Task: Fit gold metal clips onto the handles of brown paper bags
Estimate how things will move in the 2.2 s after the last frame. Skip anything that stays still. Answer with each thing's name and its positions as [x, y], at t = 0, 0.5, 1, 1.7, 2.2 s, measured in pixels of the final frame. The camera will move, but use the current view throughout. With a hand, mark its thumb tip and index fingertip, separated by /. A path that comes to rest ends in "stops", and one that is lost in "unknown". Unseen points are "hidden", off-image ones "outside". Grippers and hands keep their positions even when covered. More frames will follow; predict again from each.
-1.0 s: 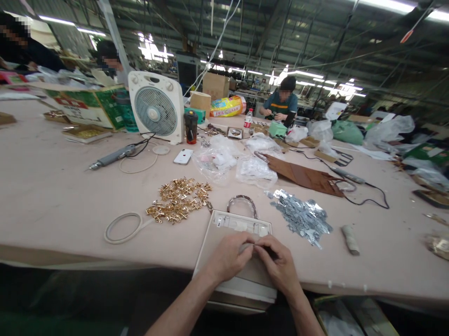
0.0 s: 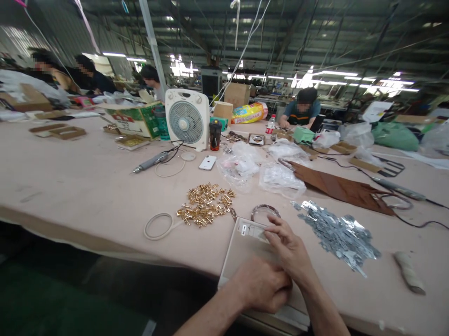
left hand: [286, 295]/[283, 293] [286, 311]/[285, 305] [284, 308]/[285, 304] stops
right hand: [268, 234]/[265, 234] [244, 225]/[243, 228] [244, 228]/[242, 228] [244, 228]/[243, 227] [246, 223]/[245, 224]

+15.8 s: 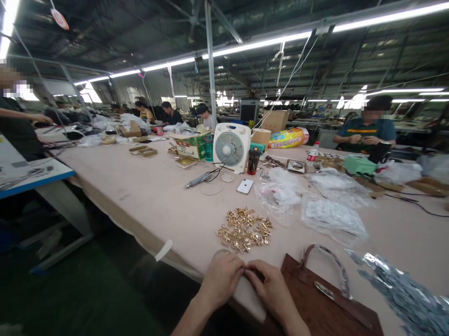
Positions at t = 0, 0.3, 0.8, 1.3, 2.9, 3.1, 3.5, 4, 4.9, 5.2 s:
roll of thin white tape: [222, 259] [223, 259] [216, 252] hidden [195, 236] stops
left hand: [242, 270]/[245, 273] [242, 271]/[245, 275] [236, 258]/[241, 258] [208, 240]/[217, 231] [274, 256]/[277, 254] [270, 255]/[277, 255] [270, 256]/[276, 258] [271, 258]/[276, 263] [272, 260]/[272, 260] [275, 265]/[272, 262]
right hand: [247, 271]/[243, 273] [249, 272]/[246, 277] [259, 267]/[259, 271] [276, 252]/[274, 251] [285, 254]/[283, 251] [280, 256]/[276, 256] [280, 258]/[276, 261] [277, 260]/[275, 257] [279, 263]/[276, 261] [282, 266]/[277, 256]

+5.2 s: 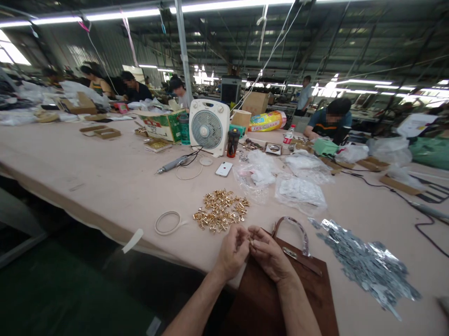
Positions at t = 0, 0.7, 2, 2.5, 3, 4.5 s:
left hand: [248, 240]/[246, 238] [246, 233]/[244, 230] [247, 235]/[245, 230] [257, 246]/[253, 230] [255, 242]/[260, 232] [248, 234]/[250, 230]
right hand: [255, 240]/[251, 231] [250, 235]/[245, 228] [248, 235]/[243, 233] [258, 231]/[252, 233] [262, 232]/[259, 241] [254, 235]/[253, 235]

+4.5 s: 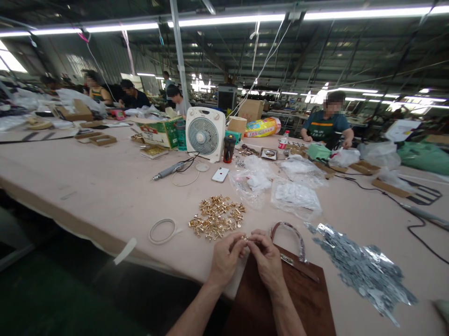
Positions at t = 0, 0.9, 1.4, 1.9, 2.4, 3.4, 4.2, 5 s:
brown bag with handles: [284, 295] [284, 295] [284, 295] [284, 295] [284, 295] [275, 305] [288, 306] [286, 303]
gold metal clip: [246, 239] [248, 243] [250, 246] [250, 242] [253, 238] [296, 260] [307, 263] [303, 264]
left hand: [244, 241]/[246, 237] [246, 245]/[250, 240] [247, 251]/[252, 242] [249, 249]/[254, 238] [248, 245]/[247, 229] [276, 257]/[264, 237] [283, 250]/[287, 249] [282, 253]/[289, 250]
right hand: [250, 242]/[249, 242] [252, 242]/[248, 243] [254, 243]/[251, 246] [257, 240]/[246, 237] [255, 243]/[253, 237] [300, 254]/[294, 256] [313, 262]/[305, 259] [309, 263]/[305, 259]

